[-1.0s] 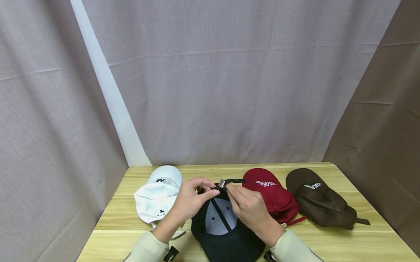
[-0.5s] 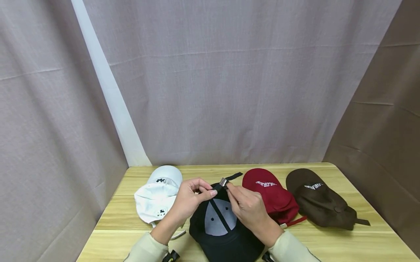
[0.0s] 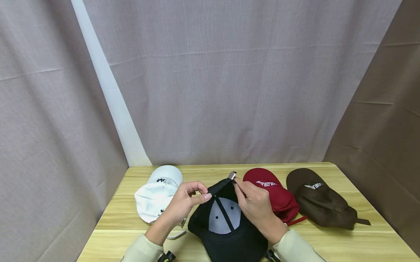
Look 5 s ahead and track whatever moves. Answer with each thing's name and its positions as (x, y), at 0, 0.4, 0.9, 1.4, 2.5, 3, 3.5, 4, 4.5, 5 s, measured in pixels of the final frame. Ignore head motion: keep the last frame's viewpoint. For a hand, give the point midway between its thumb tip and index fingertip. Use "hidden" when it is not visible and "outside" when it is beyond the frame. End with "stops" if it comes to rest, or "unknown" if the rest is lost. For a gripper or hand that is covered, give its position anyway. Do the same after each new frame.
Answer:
left hand: (217, 195) (217, 195) (227, 190) (231, 191) (227, 193) (226, 194) (226, 192) (221, 192) (224, 191) (220, 196)
right hand: (238, 183) (240, 183) (238, 187) (236, 190) (235, 192) (235, 192) (236, 191) (239, 186) stops

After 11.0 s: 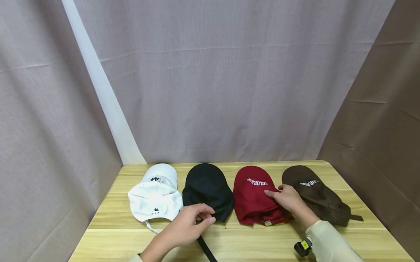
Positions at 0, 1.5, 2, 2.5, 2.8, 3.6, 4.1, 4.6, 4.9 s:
red baseball cap with white lettering: (259, 196) (244, 176) (231, 175) (227, 174) (226, 176) (222, 177) (227, 172) stops
left hand: (222, 216) (232, 218) (243, 205) (238, 195) (236, 193) (233, 183) (237, 180) (242, 180) (242, 183)
right hand: (278, 189) (271, 170) (257, 169) (251, 171) (249, 173) (254, 174) (262, 173) (257, 182) (250, 183)

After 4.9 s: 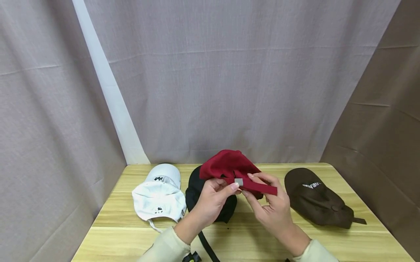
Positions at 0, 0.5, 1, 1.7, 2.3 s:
left hand: (245, 183) (243, 196) (245, 184) (242, 183) unknown

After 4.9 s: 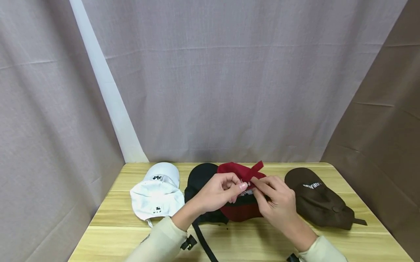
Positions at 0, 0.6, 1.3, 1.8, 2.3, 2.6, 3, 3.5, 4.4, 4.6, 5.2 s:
left hand: (250, 190) (247, 190) (245, 194) (241, 196) (249, 189) (248, 189) (246, 193) (243, 196) (247, 196) (245, 198) (237, 210)

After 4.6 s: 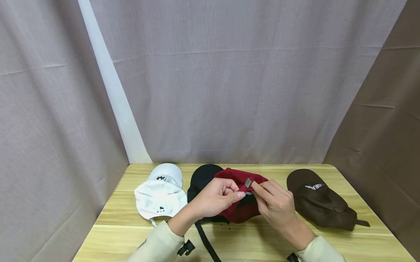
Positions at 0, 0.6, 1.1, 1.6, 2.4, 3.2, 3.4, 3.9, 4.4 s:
red baseball cap with white lettering: (240, 194) (242, 191) (240, 195) (242, 196) (249, 187) (261, 189) (260, 192) (256, 188) (256, 189)
left hand: (247, 197) (239, 209) (230, 189) (236, 188) (242, 184) (261, 197) stops
right hand: (259, 185) (265, 181) (266, 183) (269, 188) (281, 180) (287, 176) (283, 178) (277, 182) (275, 186)

